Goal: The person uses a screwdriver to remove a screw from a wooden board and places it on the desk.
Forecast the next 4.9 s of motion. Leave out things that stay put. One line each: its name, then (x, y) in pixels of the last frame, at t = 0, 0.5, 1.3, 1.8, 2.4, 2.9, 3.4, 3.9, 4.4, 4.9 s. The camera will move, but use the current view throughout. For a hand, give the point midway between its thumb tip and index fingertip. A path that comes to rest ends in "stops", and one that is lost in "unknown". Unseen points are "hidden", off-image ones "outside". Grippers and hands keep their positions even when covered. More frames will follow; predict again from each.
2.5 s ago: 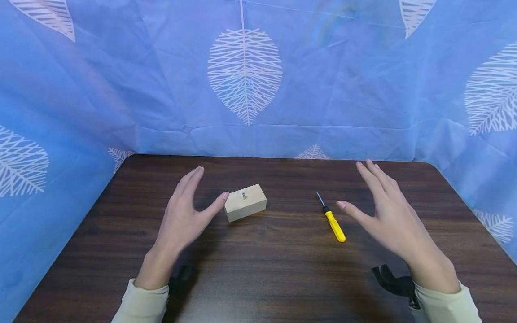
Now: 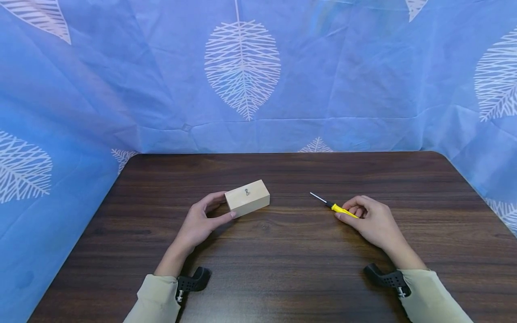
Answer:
yellow-handled screwdriver: (338, 208) (333, 202) (291, 174) (268, 166) (244, 166) (244, 166) (242, 166) stops
right hand: (346, 212) (341, 202) (298, 165) (276, 158) (250, 161) (249, 162) (245, 162) (244, 162) (242, 165) (238, 166)

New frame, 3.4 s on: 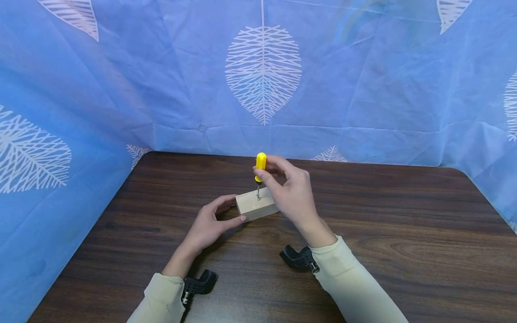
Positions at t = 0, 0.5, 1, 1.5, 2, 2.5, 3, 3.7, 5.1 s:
right hand: (261, 167) (259, 167) (258, 170) (254, 170) (255, 169) (251, 171) (257, 166) (255, 167) (253, 172)

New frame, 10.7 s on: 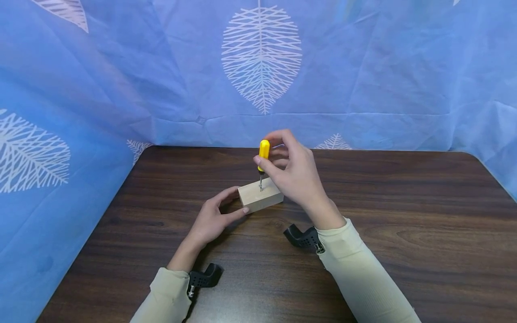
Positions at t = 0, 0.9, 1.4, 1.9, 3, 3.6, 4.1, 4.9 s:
right hand: (266, 152) (262, 153) (263, 154) (262, 156) stops

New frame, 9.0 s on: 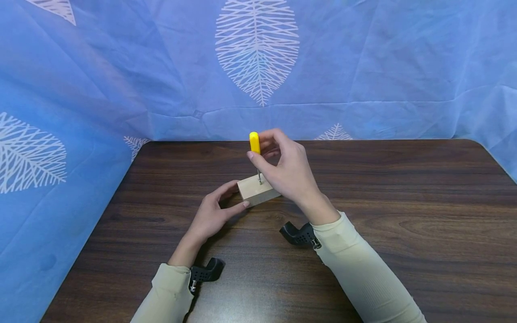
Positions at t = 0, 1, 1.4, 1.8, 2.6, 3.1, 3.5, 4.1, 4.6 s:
right hand: (257, 148) (256, 149) (261, 147) (258, 148) (258, 152) (251, 159) stops

